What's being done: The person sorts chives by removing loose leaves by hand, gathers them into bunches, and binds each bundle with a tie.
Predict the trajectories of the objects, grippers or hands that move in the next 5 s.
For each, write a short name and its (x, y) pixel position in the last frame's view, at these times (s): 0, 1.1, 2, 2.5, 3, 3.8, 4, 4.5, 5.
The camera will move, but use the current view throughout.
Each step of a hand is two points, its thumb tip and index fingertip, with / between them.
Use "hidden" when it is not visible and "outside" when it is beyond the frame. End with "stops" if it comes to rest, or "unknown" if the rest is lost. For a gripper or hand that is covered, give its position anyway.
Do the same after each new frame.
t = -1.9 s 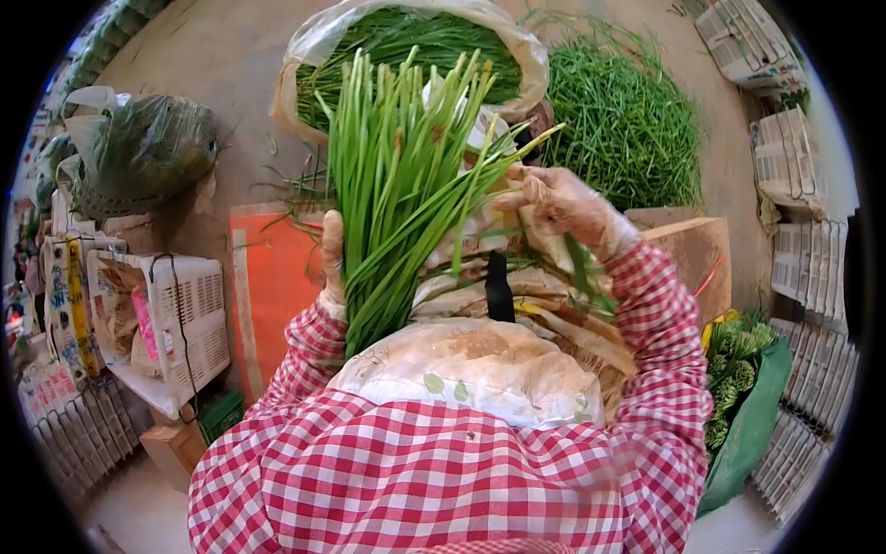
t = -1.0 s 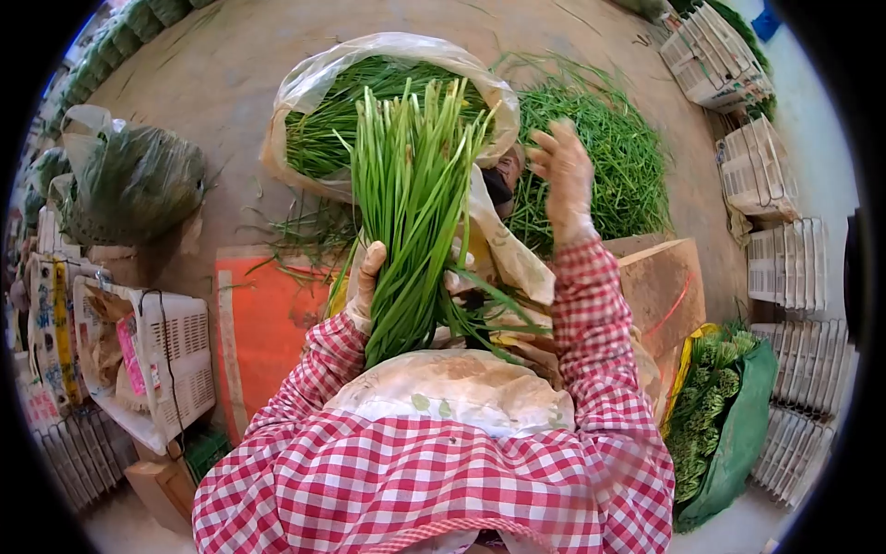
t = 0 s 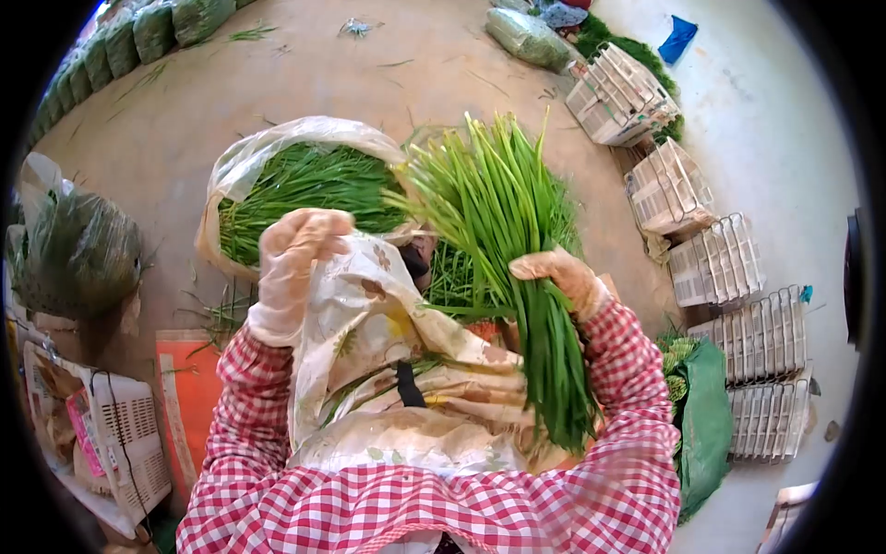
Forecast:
bunch of green chives: (526, 263) (466, 329) (472, 340) (475, 361) (440, 328) (456, 122) (454, 121) (521, 207) (531, 228)
left hand: (334, 223)/(350, 231) (453, 253)/(480, 250) (480, 270)/(503, 242) (489, 284)/(510, 298) (400, 220)/(421, 201) outside outside (575, 280)/(600, 251) (602, 321)/(598, 319)
right hand: (524, 263)/(497, 260) (487, 324)/(465, 310) (473, 166)/(428, 183) (456, 257)/(460, 250) (562, 161)/(557, 160) (452, 259)/(486, 206) (496, 297)/(510, 275) (489, 275)/(507, 228) (503, 270)/(514, 234)

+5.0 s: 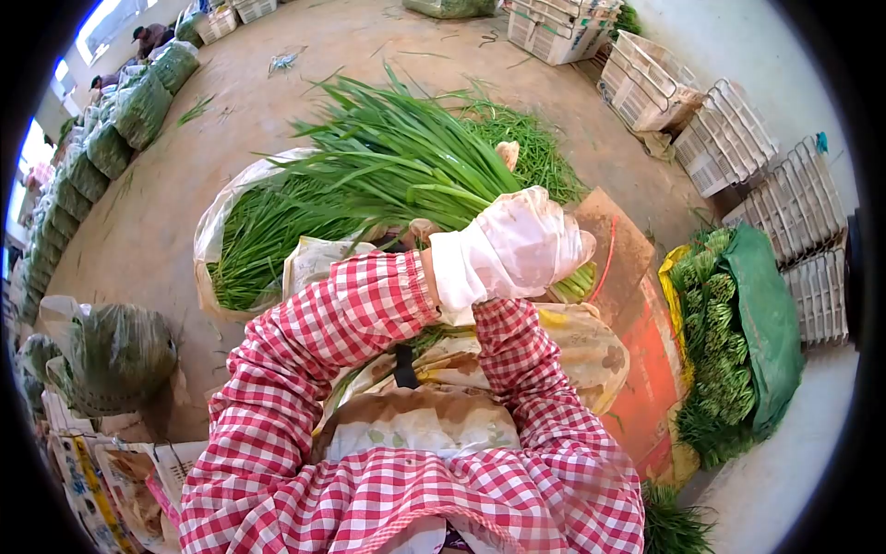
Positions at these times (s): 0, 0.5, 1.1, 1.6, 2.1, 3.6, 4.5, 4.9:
bunch of green chives: (436, 173) (534, 80) (667, 353) (665, 327) (632, 261) (614, 256) (620, 266) (622, 269)
single chive stalk: hidden hidden hidden hidden hidden (262, 355) (306, 325) (280, 335)
left hand: (563, 244)/(555, 242) outside/(552, 10) (541, 214)/(541, 221) (497, 250)/(499, 257) (499, 259)/(501, 266) (454, 248)/(460, 260) (305, 328)/(307, 331) (279, 340)/(294, 346)
right hand: (421, 229)/(441, 186) (456, 111)/(523, 57) (659, 346)/(668, 327) (657, 328)/(668, 311) (605, 274)/(626, 228) (595, 273)/(622, 235) (324, 225)/(322, 208) (255, 272)/(274, 307)

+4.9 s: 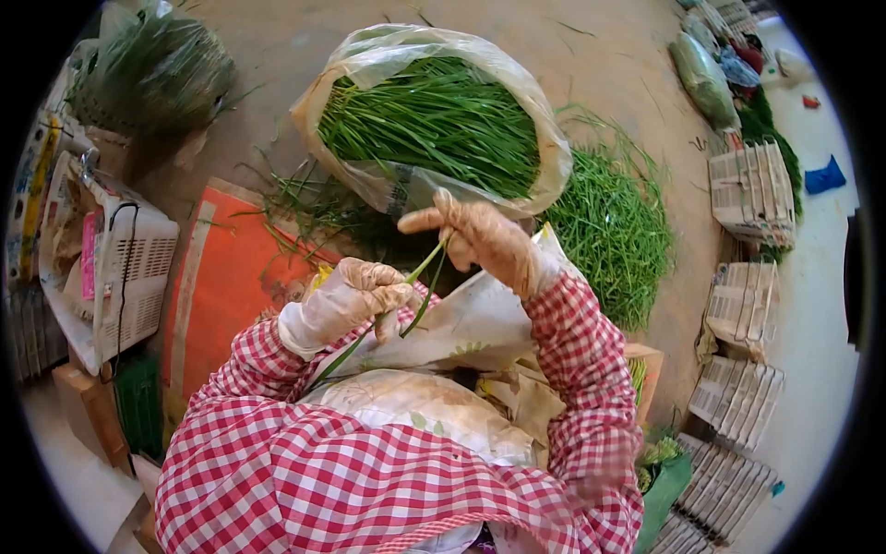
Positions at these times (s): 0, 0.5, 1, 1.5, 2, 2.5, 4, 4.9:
bunch of green chives: hidden hidden hidden hidden hidden hidden (386, 122) (432, 126)
single chive stalk: (408, 281) (471, 332) (618, 242) hidden hidden hidden hidden hidden
left hand: (402, 286)/(411, 303) (474, 331)/(473, 335) (570, 283)/(588, 251) (536, 234)/(537, 213) (380, 182)/(382, 185) (334, 63)/(330, 51) (331, 193)/(325, 184) (400, 122)/(405, 119)
right hand: (447, 193)/(417, 234) (513, 304)/(505, 274) (646, 352)/(646, 290) (704, 391)/(715, 379) (653, 315)/(664, 299) (424, 147)/(426, 117) (381, 164)/(411, 116) (440, 162)/(463, 121)

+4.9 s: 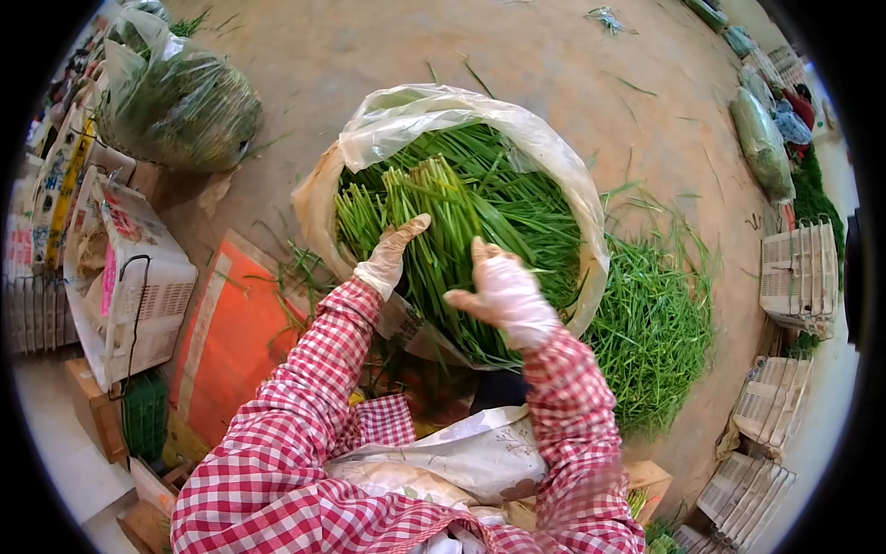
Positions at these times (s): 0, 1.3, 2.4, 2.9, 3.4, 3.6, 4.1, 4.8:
bunch of green chives: (450, 235) (560, 283) (563, 297) (600, 304) (796, 469) outside outside (413, 471)
left hand: (414, 224)/(424, 216) (398, 222)/(390, 204) (537, 254)/(544, 249) (495, 260)/(497, 232) (496, 284)/(506, 246) outside outside (341, 487)/(341, 486)
right hand: (450, 291)/(488, 233) (591, 238)/(592, 200) (590, 257)/(593, 219) (656, 262)/(664, 244) unknown

